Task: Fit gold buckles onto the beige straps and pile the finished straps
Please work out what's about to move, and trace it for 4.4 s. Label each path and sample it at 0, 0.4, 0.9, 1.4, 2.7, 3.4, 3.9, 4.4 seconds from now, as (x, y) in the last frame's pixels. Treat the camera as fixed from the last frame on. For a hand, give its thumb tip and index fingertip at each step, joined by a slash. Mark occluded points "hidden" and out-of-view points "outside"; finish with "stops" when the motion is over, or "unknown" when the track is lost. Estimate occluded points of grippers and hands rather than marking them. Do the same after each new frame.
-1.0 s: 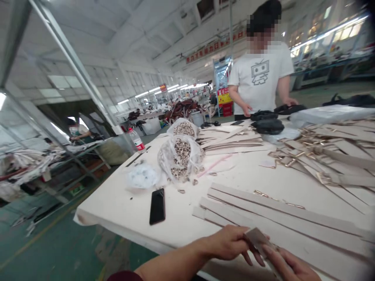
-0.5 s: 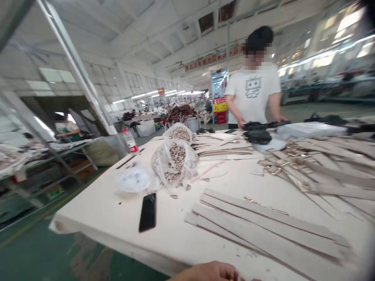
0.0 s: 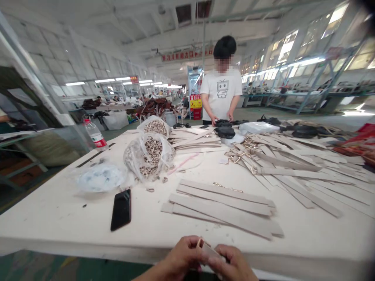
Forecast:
beige strap: (214, 256) (230, 248) (220, 207) (212, 207) (226, 200) (218, 206) stops
gold buckle: (200, 243) (198, 231) (191, 212) (192, 213) (193, 204) (192, 207) stops
beige keeper loop: (165, 180) (165, 180) (165, 180) (163, 181) (200, 210) (197, 225) (203, 231) (209, 238)
left hand: (209, 262)/(206, 256) (204, 233)/(204, 237) (192, 207)/(191, 208) (191, 208)/(193, 209) (188, 204)/(188, 201) (197, 230)/(200, 222) unknown

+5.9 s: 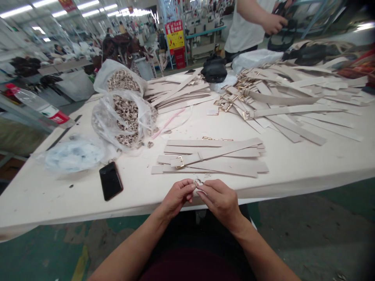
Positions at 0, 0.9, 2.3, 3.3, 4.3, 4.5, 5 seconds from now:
beige strap: (218, 154) (218, 148) (229, 260) (256, 255) (225, 210) (227, 212) (240, 222)
gold buckle: (180, 162) (181, 161) (197, 223) (184, 209) (183, 202) (187, 203) (195, 208)
beige keeper loop: (198, 183) (195, 156) (198, 202) (197, 215) (204, 209) (207, 211) (208, 215)
left hand: (197, 185)/(197, 188) (174, 162)/(175, 158) (195, 201)/(194, 199) (194, 221)/(193, 212) (194, 204)/(192, 200) (197, 206)/(194, 202) (206, 217)/(203, 211)
right hand: (203, 191)/(197, 188) (193, 164)/(196, 164) (194, 216)/(202, 221) (198, 224)/(203, 229) (204, 216)/(205, 221) (205, 216)/(203, 215) (206, 221)/(210, 219)

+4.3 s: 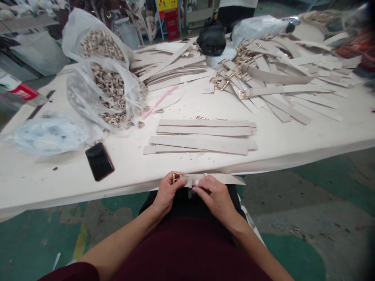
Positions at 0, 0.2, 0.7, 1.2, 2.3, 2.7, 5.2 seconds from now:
beige strap: (217, 179) (218, 179) (226, 186) (232, 188) (246, 226) (243, 220) hidden
gold buckle: (176, 179) (180, 180) (188, 184) (193, 186) (183, 202) (181, 203) hidden
beige keeper loop: (196, 183) (198, 184) (200, 188) (199, 190) (192, 202) (189, 205) hidden
left hand: (186, 179)/(184, 176) (189, 181)/(187, 178) (197, 189)/(195, 185) (200, 186)/(202, 184) (191, 201)/(192, 197) (187, 204)/(189, 203) unknown
right hand: (196, 188)/(196, 193) (197, 189)/(195, 188) (197, 193)/(201, 191) (201, 192)/(205, 192) (190, 214)/(187, 198) (193, 209)/(194, 206) unknown

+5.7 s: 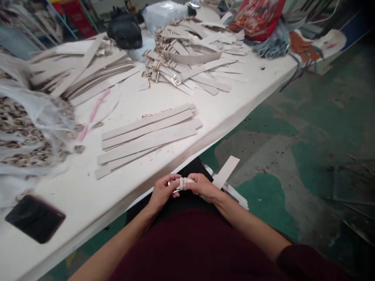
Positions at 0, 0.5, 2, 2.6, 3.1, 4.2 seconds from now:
beige strap: (219, 179) (219, 180) (218, 195) (211, 197) (212, 195) (166, 12)
gold buckle: (175, 186) (175, 189) (163, 205) (162, 200) (168, 206) hidden
beige keeper loop: (183, 184) (183, 187) (173, 199) (168, 197) (172, 200) hidden
left hand: (181, 181)/(181, 177) (181, 184)/(181, 181) (171, 209)/(174, 195) (175, 207)/(174, 193) (173, 205)/(176, 194) (136, 175)/(139, 170)
right hand: (184, 185)/(190, 184) (186, 185)/(189, 188) (177, 197)/(181, 199) (173, 195)/(177, 196) (174, 196)/(180, 199) (154, 33)/(158, 20)

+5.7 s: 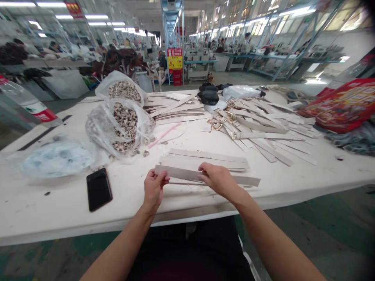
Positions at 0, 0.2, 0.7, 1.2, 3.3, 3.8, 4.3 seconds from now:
beige strap: (205, 176) (211, 201) (195, 210) (206, 192) hidden (201, 189) (203, 191)
handful of beige keeper loops: hidden hidden hidden hidden (131, 123) (143, 151) (142, 158)
left hand: (168, 172)/(163, 171) (181, 191)/(178, 186) (185, 200)/(182, 202) (156, 147)/(159, 146) (132, 130)/(130, 126) (137, 153)/(138, 144) (135, 158)/(137, 145)
right hand: (199, 175)/(200, 173) (187, 194)/(191, 200) (182, 213)/(182, 209) (194, 180)/(192, 183) unknown

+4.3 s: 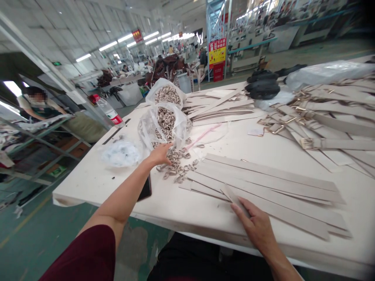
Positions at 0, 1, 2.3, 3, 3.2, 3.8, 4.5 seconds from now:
beige strap: (246, 212) (245, 213) (251, 233) (254, 221) (255, 217) (258, 222) (298, 238)
beige keeper loop: hidden (190, 163) (231, 199) (234, 203) (235, 197) (244, 207) (279, 201)
left hand: (171, 159)/(174, 146) (190, 166)/(191, 164) (232, 197)/(232, 196) (235, 203)/(232, 195) (235, 198)/(233, 192) (240, 205)/(241, 203) (246, 165)/(247, 158)
right hand: (234, 206)/(234, 200) (234, 206)/(234, 199) (248, 202)/(238, 202) (249, 212)/(241, 215) (249, 209)/(242, 205) (248, 210)/(247, 204) (279, 200)/(275, 196)

